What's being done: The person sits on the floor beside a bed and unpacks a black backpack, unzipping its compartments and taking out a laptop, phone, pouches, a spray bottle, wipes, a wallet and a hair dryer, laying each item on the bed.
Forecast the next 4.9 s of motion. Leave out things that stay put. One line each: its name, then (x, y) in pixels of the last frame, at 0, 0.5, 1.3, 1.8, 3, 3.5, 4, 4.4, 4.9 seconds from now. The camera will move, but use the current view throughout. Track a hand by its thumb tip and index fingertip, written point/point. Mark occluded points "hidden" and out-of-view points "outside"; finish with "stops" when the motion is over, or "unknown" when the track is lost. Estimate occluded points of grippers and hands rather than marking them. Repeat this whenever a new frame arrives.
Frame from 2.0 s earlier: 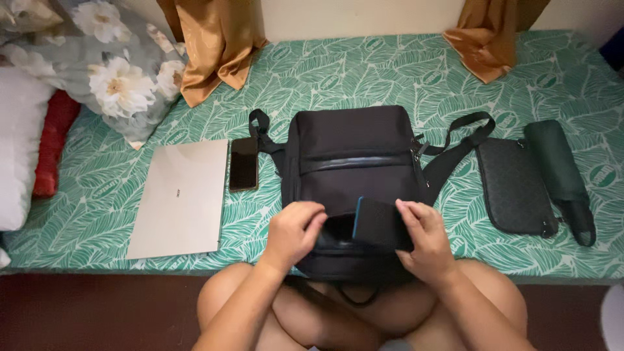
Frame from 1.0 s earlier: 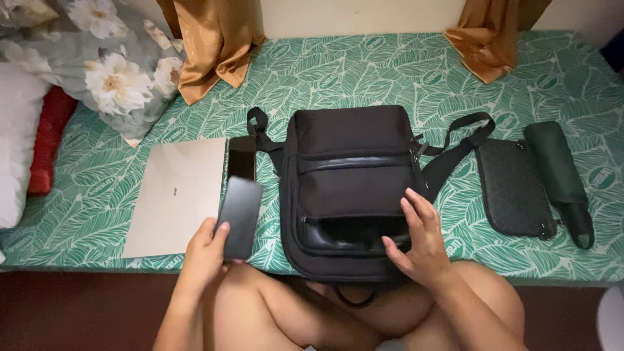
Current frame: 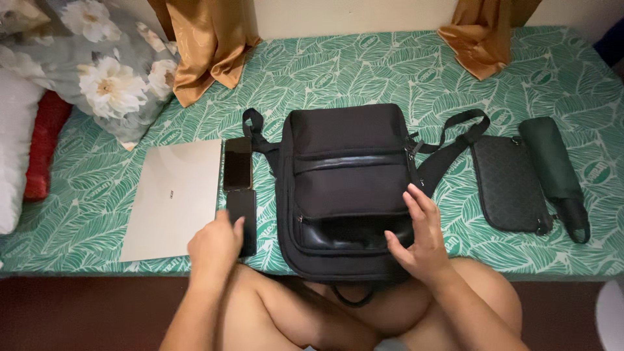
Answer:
small black leather pouch: hidden hidden hidden (337, 234) (433, 224) (451, 214) stops
left hand: (241, 220)/(225, 224) (326, 244)/(323, 216) (326, 248)/(323, 213) (325, 249)/(322, 210) (329, 246)/(319, 212) (326, 244)/(322, 219) (325, 243)/(322, 224) stops
right hand: (389, 233)/(406, 194) (395, 231)/(399, 208) (357, 226)/(350, 217) (377, 240)/(367, 232) (484, 248)/(465, 230) (483, 242)/(479, 228) (489, 246)/(468, 221) (424, 223)/(423, 190) (429, 219)/(437, 200)

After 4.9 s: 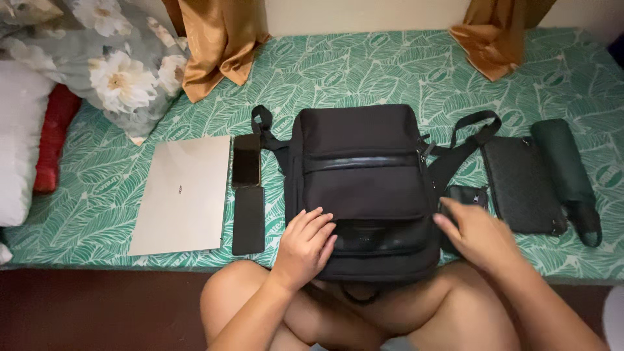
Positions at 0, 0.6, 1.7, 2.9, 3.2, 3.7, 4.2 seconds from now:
pack of wipes: hidden hidden hidden (367, 152) (369, 159) (377, 156) (361, 183)
left hand: (333, 238)/(332, 226) (334, 236)/(323, 199) (334, 209)/(327, 178) (346, 155)/(344, 150) (353, 173)/(357, 159) (354, 158)/(355, 150) (365, 209)/(353, 193)
right hand: (440, 219)/(447, 200) (400, 163)/(406, 165) (358, 208)/(364, 177) (374, 201)/(372, 191) (378, 200)/(375, 191) (372, 205)/(367, 186) (370, 206)/(373, 190)

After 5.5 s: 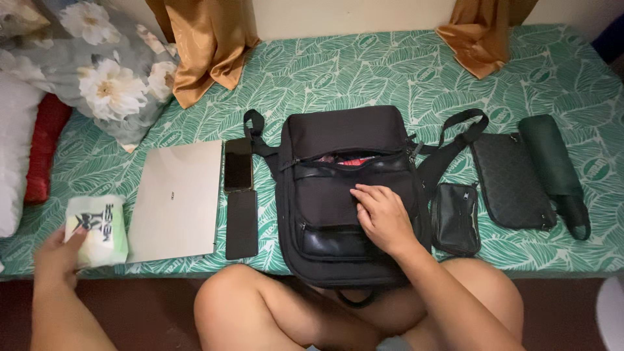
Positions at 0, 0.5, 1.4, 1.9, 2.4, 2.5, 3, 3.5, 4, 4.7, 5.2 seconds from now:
brown square makeup compact: hidden hidden hidden (334, 158) (402, 159) (438, 149) (457, 163) stops
left hand: (85, 229)/(78, 225) (100, 218)/(77, 212) (327, 224)/(321, 203) (327, 225)/(321, 204) (328, 224)/(322, 203) (328, 225)/(322, 203) (328, 224)/(322, 202) (327, 225)/(321, 202) (336, 192)/(330, 176) (343, 152)/(341, 152) (354, 170)/(335, 160)
right hand: (359, 207)/(353, 190) (360, 207)/(353, 191) (325, 161)/(336, 160) (335, 152)/(346, 155) (419, 166)/(420, 151) (449, 158)/(454, 143) (465, 164)/(477, 162) (389, 169)/(387, 159) (354, 198)/(355, 169) stops

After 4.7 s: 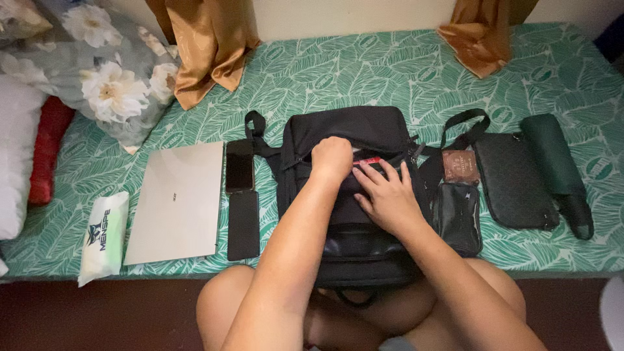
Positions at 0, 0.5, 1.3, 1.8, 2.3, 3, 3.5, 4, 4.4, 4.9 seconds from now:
cream glasses case: hidden (350, 156) (261, 155) stops
red spray bottle: (368, 161) (368, 161) (368, 161) (368, 161) (355, 160) (361, 156) (345, 197) (283, 193) (269, 218) (266, 219)
left hand: (344, 152)/(342, 152) (355, 170)/(335, 160) (275, 169)/(250, 166) (309, 196)/(293, 177) (337, 232)/(337, 218) (338, 234)/(337, 219) (345, 206)/(335, 204) (282, 184)/(272, 186) (275, 210)/(260, 213) (345, 236)/(334, 199)
right hand: (357, 197)/(356, 169) (358, 196)/(358, 172) (357, 197)/(356, 170) (356, 197)/(356, 169) (357, 163)/(361, 154) (372, 168)/(383, 150) (354, 219)/(366, 204) (358, 222)/(360, 205) (357, 220)/(359, 207) (359, 194)/(361, 181)

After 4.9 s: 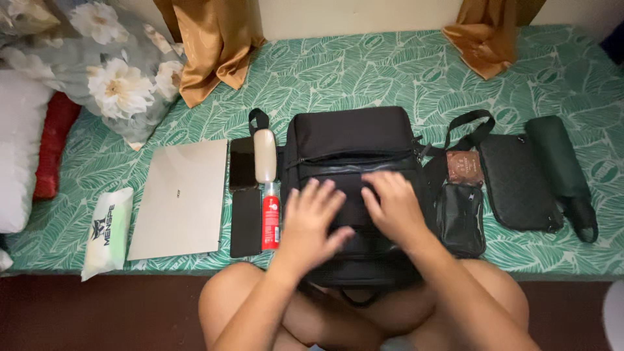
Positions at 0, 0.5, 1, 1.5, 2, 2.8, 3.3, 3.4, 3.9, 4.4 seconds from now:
small clear spray bottle: hidden (336, 147) (338, 152) (457, 159) (494, 190) (487, 189) stops
pink mini hair dryer: hidden hidden hidden hidden hidden hidden hidden (340, 155) (495, 149) (520, 167)
left hand: (349, 232)/(339, 195) (349, 233)/(348, 209) (349, 232)/(348, 208) (350, 232)/(348, 209) (350, 232)/(348, 208) (348, 232)/(348, 208) (348, 232)/(348, 208) (348, 231)/(348, 208) (348, 231)/(350, 209) (348, 192)/(340, 182)
right hand: (364, 191)/(366, 178) (357, 145)/(352, 129) (337, 162)/(350, 158) (460, 181)/(473, 177) (488, 206)/(508, 212) (351, 152)/(353, 150) (346, 150)/(352, 147) (346, 160)/(357, 158) (495, 180)/(510, 164) (464, 163)/(483, 141)

